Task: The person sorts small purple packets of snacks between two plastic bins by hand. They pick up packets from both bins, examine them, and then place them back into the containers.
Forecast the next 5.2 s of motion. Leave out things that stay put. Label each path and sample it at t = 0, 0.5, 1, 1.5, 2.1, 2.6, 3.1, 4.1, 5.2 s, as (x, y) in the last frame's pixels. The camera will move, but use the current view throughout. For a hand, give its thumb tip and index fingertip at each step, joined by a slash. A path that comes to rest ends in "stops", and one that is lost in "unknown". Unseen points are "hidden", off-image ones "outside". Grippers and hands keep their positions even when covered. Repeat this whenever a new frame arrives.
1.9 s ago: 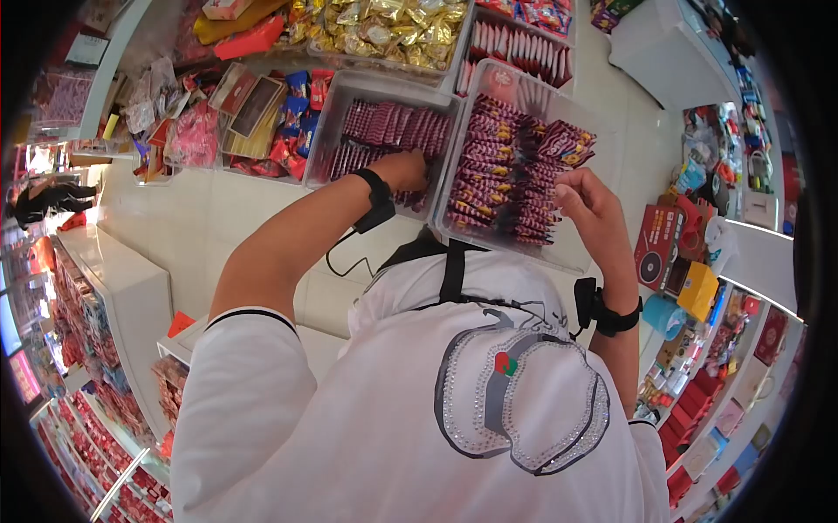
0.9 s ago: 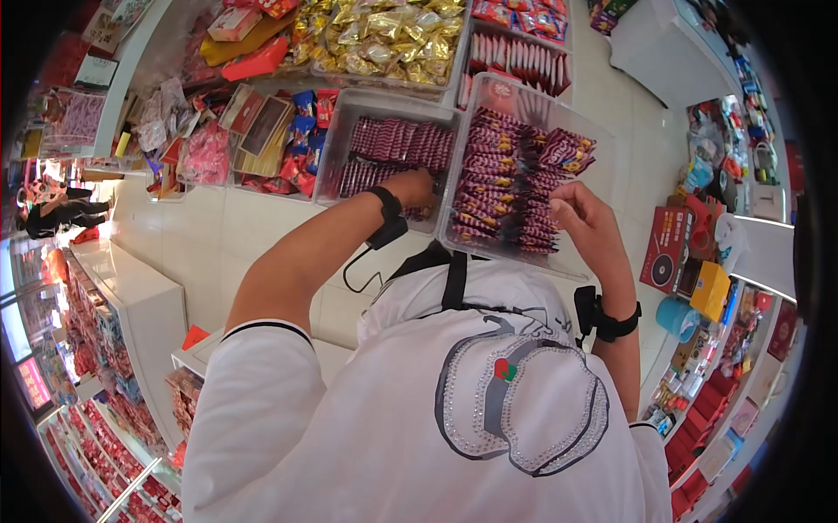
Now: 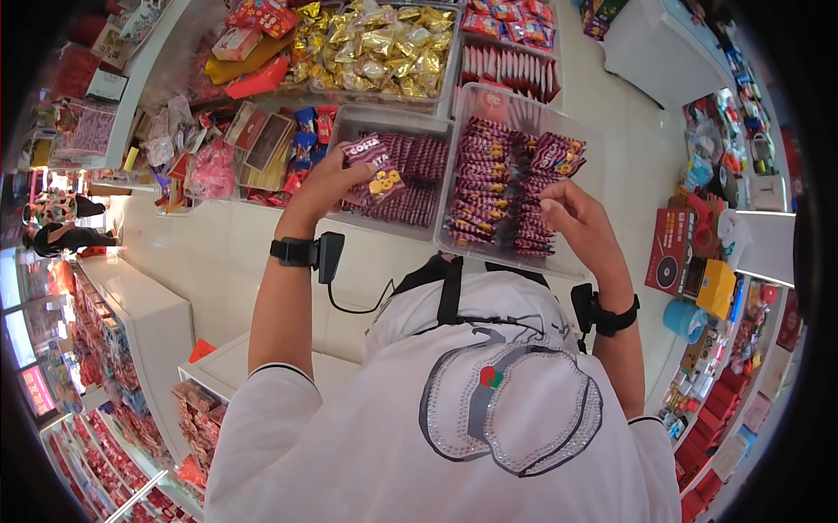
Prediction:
stack of purple Costa snack packets: (375, 169) (529, 182) (590, 201) (600, 212) (593, 205) (583, 218) (596, 236) (660, 188) (647, 202)
purple Costa snack packet: hidden hidden hidden hidden hidden hidden hidden (592, 169) (569, 171)
left hand: (370, 169)/(361, 157) (537, 186)/(516, 149) (595, 197)/(568, 143) (593, 179)/(576, 167) (576, 182)/(563, 149) (572, 210)/(573, 168) (587, 229)/(602, 196) (582, 160)/(574, 151) (564, 172)/(562, 161)
right hand: (545, 205)/(545, 203) (551, 167)/(513, 148) (595, 171)/(574, 174) (617, 177)/(583, 185) (615, 175)/(588, 179) (595, 184)/(574, 182) (599, 196)/(582, 200) (677, 180)/(655, 172) (666, 189)/(641, 184)

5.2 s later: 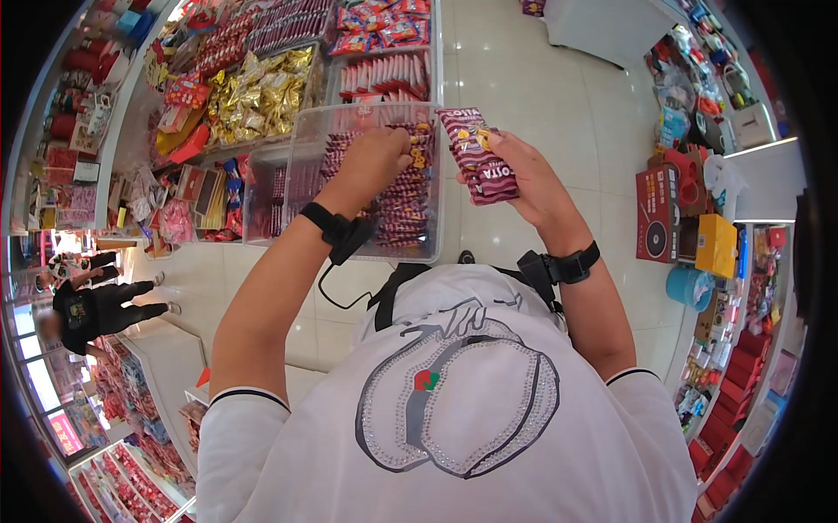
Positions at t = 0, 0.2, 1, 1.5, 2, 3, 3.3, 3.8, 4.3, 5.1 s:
stack of purple Costa snack packets: (479, 156) (475, 158) (449, 197) (488, 163) (489, 169) (480, 173) (473, 175) (449, 195) (447, 210) (468, 215)
purple Costa snack packet: hidden hidden (416, 183) (407, 147) (413, 143) (412, 147) (413, 148) hidden hidden hidden
left hand: (405, 157)/(400, 148) (406, 158)/(401, 148) (412, 178)/(408, 151) (391, 157)/(386, 142) (402, 167)/(402, 151) (400, 161)/(401, 139) (402, 154)/(397, 134) (421, 160)/(420, 154) (399, 163)/(398, 159) (394, 178)/(384, 174)
right hand: (496, 132)/(472, 139) (491, 134)/(470, 138) (433, 163)/(426, 165) (492, 129)/(475, 136) (493, 135)/(474, 143) (487, 136)/(468, 145) (481, 141)/(462, 148) (436, 159)/(427, 166) (428, 177)/(424, 179) (452, 174)/(443, 186)

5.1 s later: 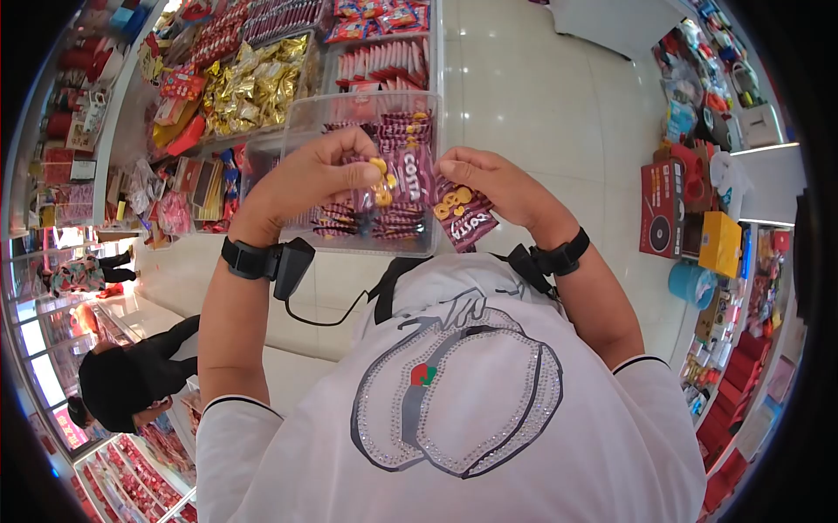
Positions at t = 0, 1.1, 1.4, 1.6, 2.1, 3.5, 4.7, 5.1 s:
stack of purple Costa snack packets: (461, 209) (467, 203) (463, 205) (462, 202) (444, 181) (468, 158) (400, 176) (400, 176)
purple Costa snack packet: (397, 179) (404, 149) (403, 149) (403, 153) hidden hidden hidden hidden
left hand: (381, 172)/(372, 168) (391, 159)/(384, 141) (390, 160)/(381, 137) (386, 158)/(376, 130) (414, 167)/(403, 176) (405, 170)/(403, 151) (381, 165)/(377, 156) (377, 183)/(375, 176)
right hand: (443, 167)/(435, 179) (465, 179)/(450, 173) (460, 179)/(446, 173) (460, 176)/(446, 169) (443, 153)/(434, 144) (471, 146)/(461, 137) (403, 164)/(396, 146) (442, 133)/(439, 123)

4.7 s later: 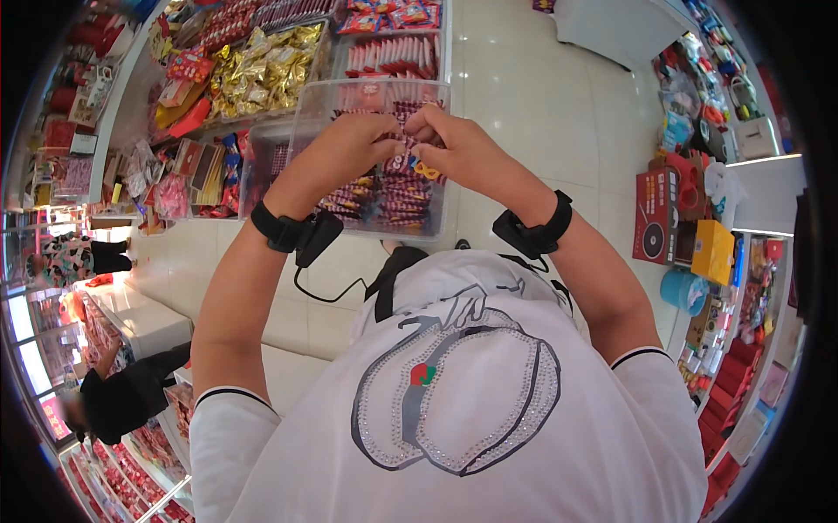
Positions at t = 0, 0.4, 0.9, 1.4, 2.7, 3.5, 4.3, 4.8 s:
left hand: (396, 146)/(392, 137) (387, 167)/(386, 160) (392, 159)/(393, 146) (398, 161)/(389, 122) (315, 211)/(300, 201) (257, 200)/(255, 193) (274, 159)/(272, 159) (310, 157)/(296, 147)
right hand: (419, 146)/(412, 129) (458, 119)/(454, 110) (462, 137)/(458, 128) (460, 139)/(455, 133) (605, 278)/(584, 319) outside (286, 178)/(292, 178) (338, 170)/(340, 173)

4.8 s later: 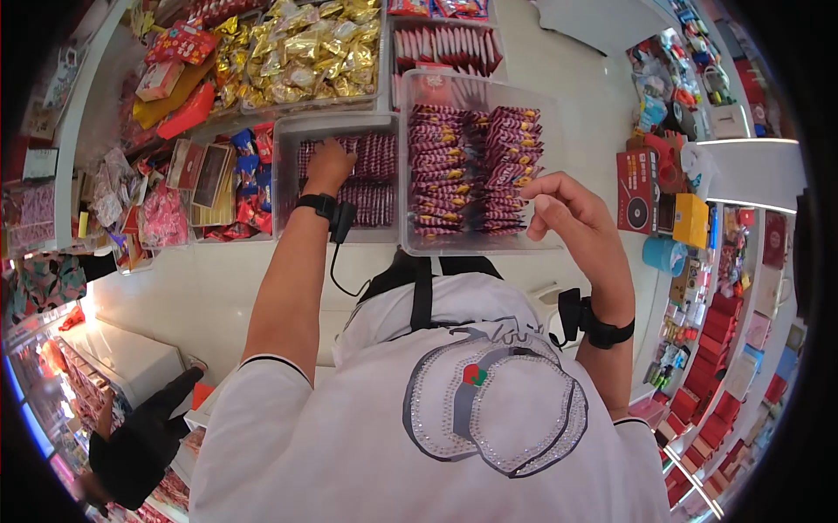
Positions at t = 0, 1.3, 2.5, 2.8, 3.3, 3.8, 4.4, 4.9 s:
small bundle of purple Costa snack packets: (322, 158) (323, 159) (322, 165) (356, 159) (399, 172) (427, 174) (450, 130) (437, 113)
left hand: (354, 156)/(329, 144) (346, 158)/(329, 144) (325, 162)/(324, 151) (352, 179)/(345, 151) (398, 193)/(388, 154) (409, 195)/(401, 164) (400, 172)/(385, 137) (364, 195)/(354, 171)
right hand: (541, 199)/(527, 198) (547, 181)/(534, 180) (510, 191)/(502, 191) (450, 184)/(440, 147) (421, 181)/(414, 148) (458, 189)/(458, 156) (463, 149)/(461, 114) (452, 123)/(445, 100)

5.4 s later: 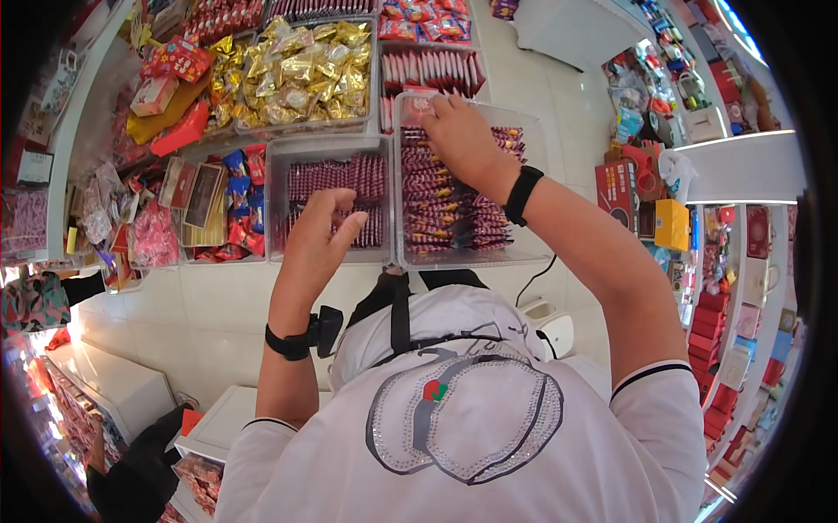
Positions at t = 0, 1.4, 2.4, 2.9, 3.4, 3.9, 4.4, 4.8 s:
left hand: (360, 216)/(351, 197) (358, 222)/(349, 207) (364, 216)/(356, 206) (356, 175)/(347, 172) (381, 174)/(344, 155) (374, 177)/(346, 159) stops
right hand: (436, 137)/(427, 120) (435, 131)/(429, 115) (428, 150)/(415, 133) (474, 178)/(464, 163) (496, 204)/(490, 191) (487, 205)/(480, 191) (478, 208)/(472, 196) (476, 217)/(470, 206)

